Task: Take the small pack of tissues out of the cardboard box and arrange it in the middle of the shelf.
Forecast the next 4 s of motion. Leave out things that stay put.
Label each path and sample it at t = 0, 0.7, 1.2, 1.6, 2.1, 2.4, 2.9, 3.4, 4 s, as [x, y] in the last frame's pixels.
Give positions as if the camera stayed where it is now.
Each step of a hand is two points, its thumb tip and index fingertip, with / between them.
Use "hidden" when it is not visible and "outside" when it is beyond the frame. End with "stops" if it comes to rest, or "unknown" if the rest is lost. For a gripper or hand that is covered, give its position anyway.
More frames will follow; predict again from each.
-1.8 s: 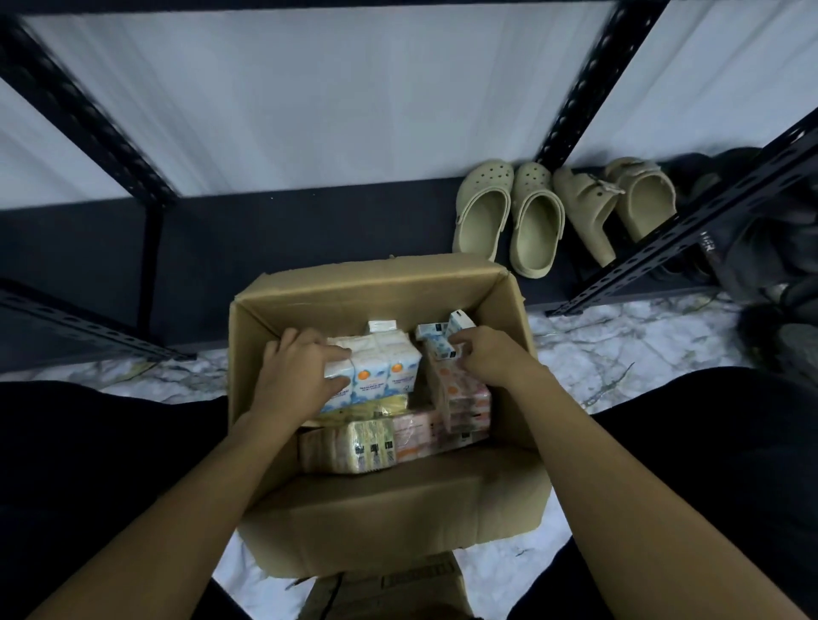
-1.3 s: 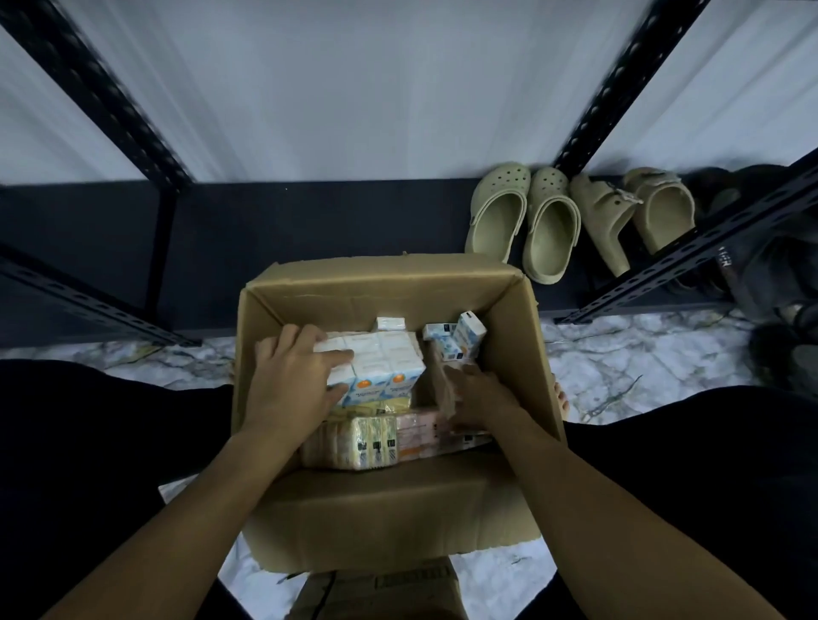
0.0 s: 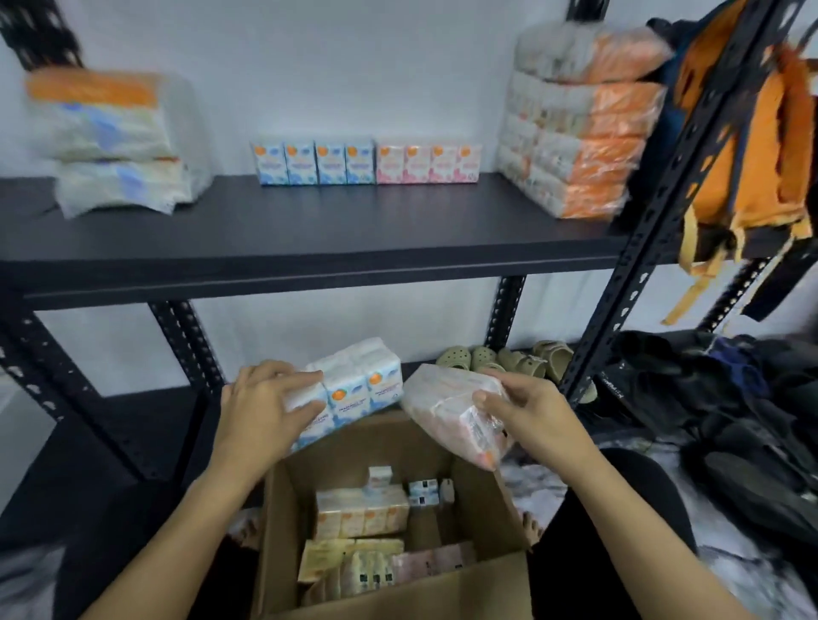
blue tissue multipack: [335, 390] [309, 185] [322, 197] [313, 193] stops
pink tissue multipack: [456, 413] [475, 220] [438, 187] [424, 197] [422, 209] [423, 199] [441, 181] [438, 168] [435, 167]
left hand: [319, 405]/[316, 375] [295, 173]/[293, 141] [315, 189]/[312, 171] [303, 191]/[306, 168] [301, 189]/[300, 178] stops
right hand: [477, 394]/[470, 371] [543, 176]/[534, 153] [443, 193]/[464, 175] [471, 175]/[442, 145] [451, 194]/[404, 158] [451, 198]/[426, 154] [454, 187]/[443, 144] [445, 175]/[404, 141] [445, 174]/[405, 141]

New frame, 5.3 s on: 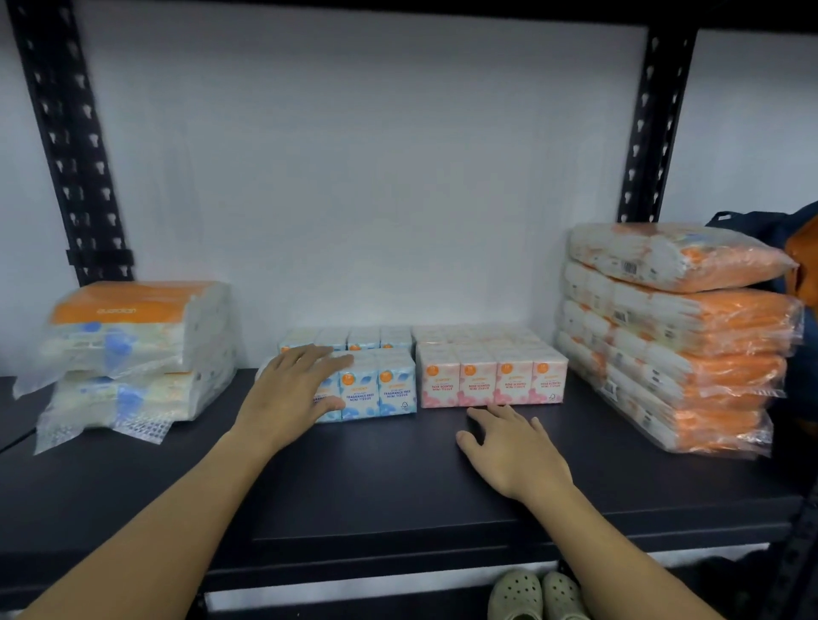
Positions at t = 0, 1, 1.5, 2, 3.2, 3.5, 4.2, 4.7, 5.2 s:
left hand: [343, 399]/[347, 354] [349, 386]/[352, 346] [345, 386]/[351, 347] [344, 385]/[347, 340] [351, 425]/[341, 380] [356, 498]/[353, 460] outside outside outside
right hand: [462, 428]/[469, 403] [463, 426]/[469, 403] [463, 426]/[469, 403] [470, 417]/[478, 375] [487, 440]/[500, 399] [490, 489]/[497, 449] outside outside outside

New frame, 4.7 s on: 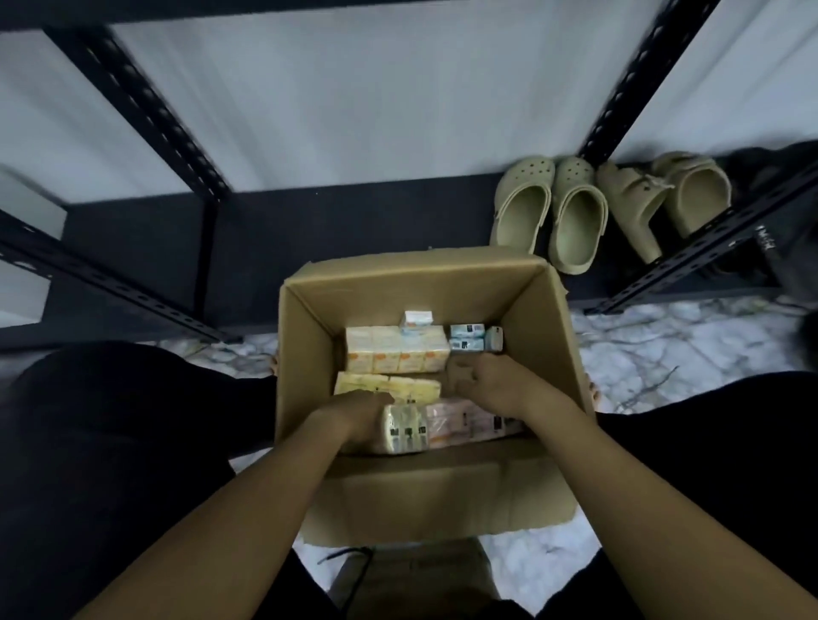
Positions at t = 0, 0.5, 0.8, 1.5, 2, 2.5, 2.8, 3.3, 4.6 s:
yellow tissue multipack: [387, 428] [384, 422] [373, 391] [367, 366] [375, 382] [377, 381] [375, 369] [314, 346] hidden
pink tissue multipack: [468, 423] [468, 423] [468, 423] [449, 422] [455, 425] [448, 363] [455, 356] [488, 304] outside
left hand: [394, 443]/[399, 414] [386, 427]/[390, 398] [377, 379]/[370, 368] [367, 335]/[356, 335] [386, 385]/[363, 352] [373, 379]/[368, 362] [365, 357]/[367, 336] [334, 290]/[349, 270] outside
right hand: [454, 381]/[458, 384] [451, 377]/[458, 367] [455, 384]/[463, 369] [445, 426]/[437, 390] [450, 421]/[439, 407] [451, 373]/[434, 345] [459, 372]/[450, 335] [507, 340]/[512, 281] outside

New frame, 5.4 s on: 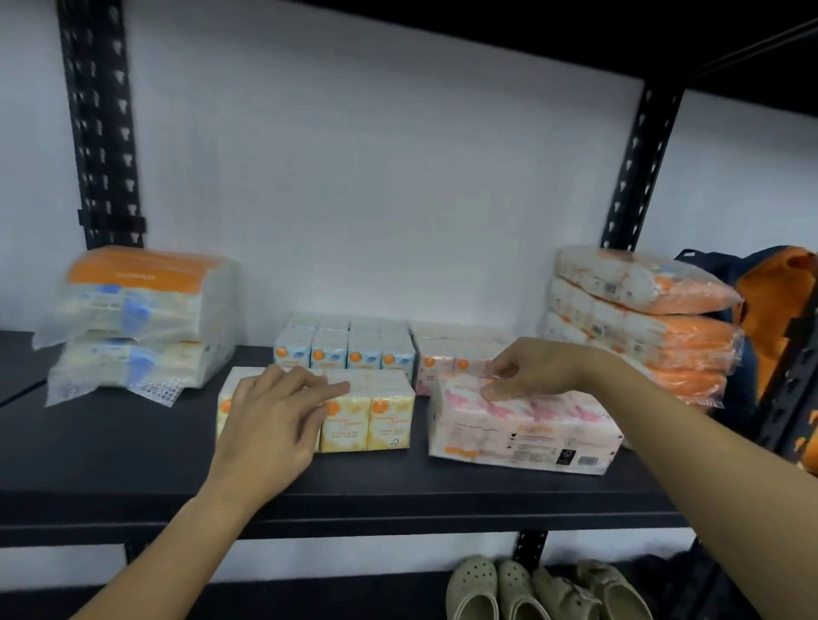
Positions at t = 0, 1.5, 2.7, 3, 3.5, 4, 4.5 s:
yellow tissue multipack: [320, 410] [320, 411] [339, 393] [346, 385] stops
pink tissue multipack: [524, 424] [497, 393] stops
left hand: [321, 406]/[344, 386] [322, 407]/[343, 385] [348, 406]/[355, 371] [353, 401]/[359, 367] [353, 398]/[359, 366] [365, 406]/[361, 356] [367, 416]/[362, 364]
right hand: [478, 391]/[489, 400] [464, 404]/[463, 359] [473, 407]/[486, 359] [473, 406]/[484, 358] [473, 407]/[484, 360] [467, 407]/[484, 359] [458, 398]/[478, 354]

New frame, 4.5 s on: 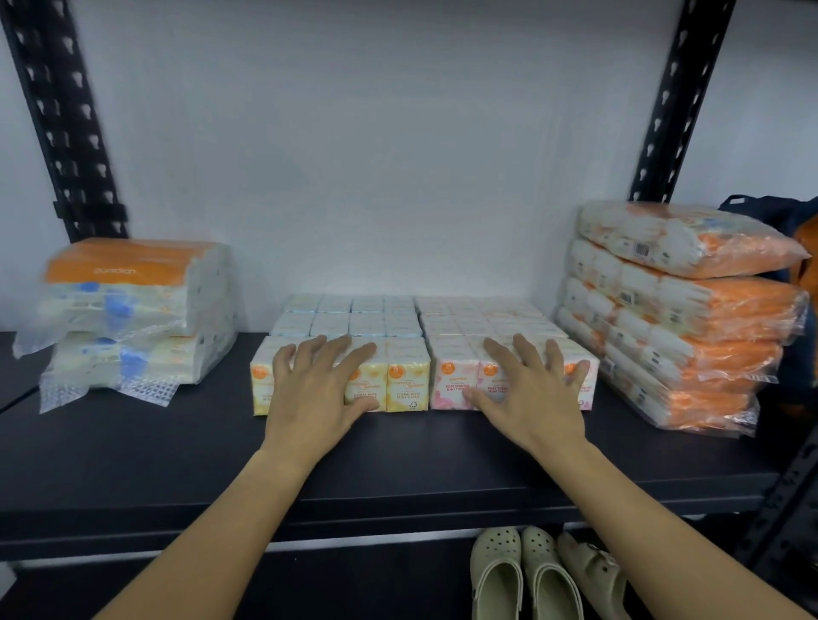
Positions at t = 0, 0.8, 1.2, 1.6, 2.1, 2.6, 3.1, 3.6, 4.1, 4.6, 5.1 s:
left hand: [372, 406]/[363, 350] [374, 409]/[371, 348] [374, 343]/[366, 310] [377, 334]/[368, 313] [379, 315]/[367, 296] [380, 302]/[376, 279] [376, 397]/[384, 335] [371, 389]/[380, 338] [396, 483]/[388, 410] outside outside
right hand: [469, 383]/[490, 333] [473, 385]/[488, 331] [478, 336]/[495, 306] [454, 336]/[462, 316] [436, 315]/[451, 296] [445, 301]/[457, 286] [459, 386]/[475, 334] [470, 393]/[475, 334] [464, 467]/[482, 394] outside outside

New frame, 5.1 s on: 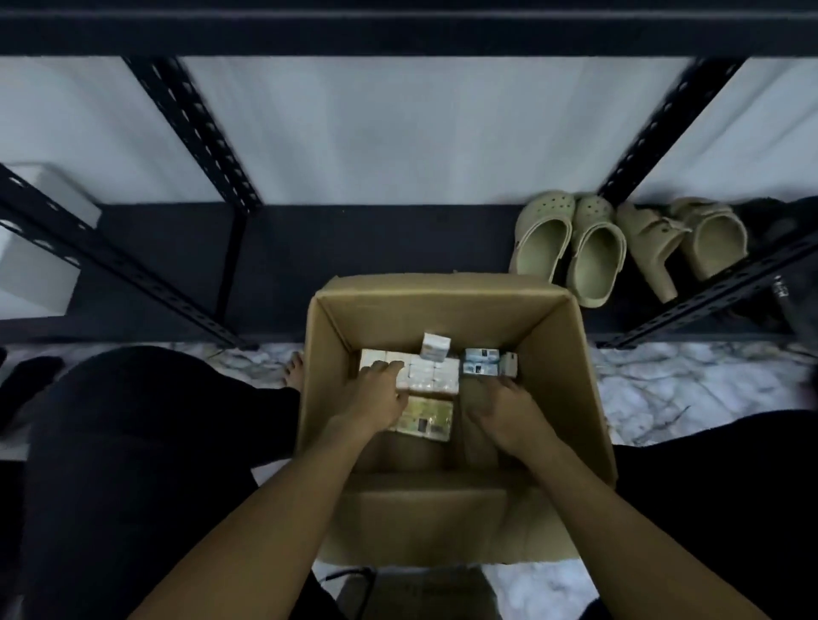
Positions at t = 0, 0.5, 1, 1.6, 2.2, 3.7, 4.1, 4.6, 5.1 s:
yellow and white tissue multipack: [410, 372] [411, 364] [414, 369] [419, 378] [414, 355] [418, 367] [388, 342] hidden hidden
yellow tissue multipack: [415, 418] [415, 418] [415, 418] [414, 437] [404, 447] [505, 391] [578, 327] outside hidden
left hand: [406, 392]/[400, 359] [398, 379]/[392, 353] [400, 378]/[396, 354] [400, 394]/[398, 380] [393, 370]/[393, 357] [383, 333]/[387, 332] [356, 267]/[357, 264] outside unknown
right hand: [472, 409]/[481, 391] [465, 420]/[475, 406] [458, 410]/[459, 390] [458, 419]/[463, 402] [443, 442]/[440, 411] [534, 376]/[530, 369] [652, 295]/[640, 288] unknown

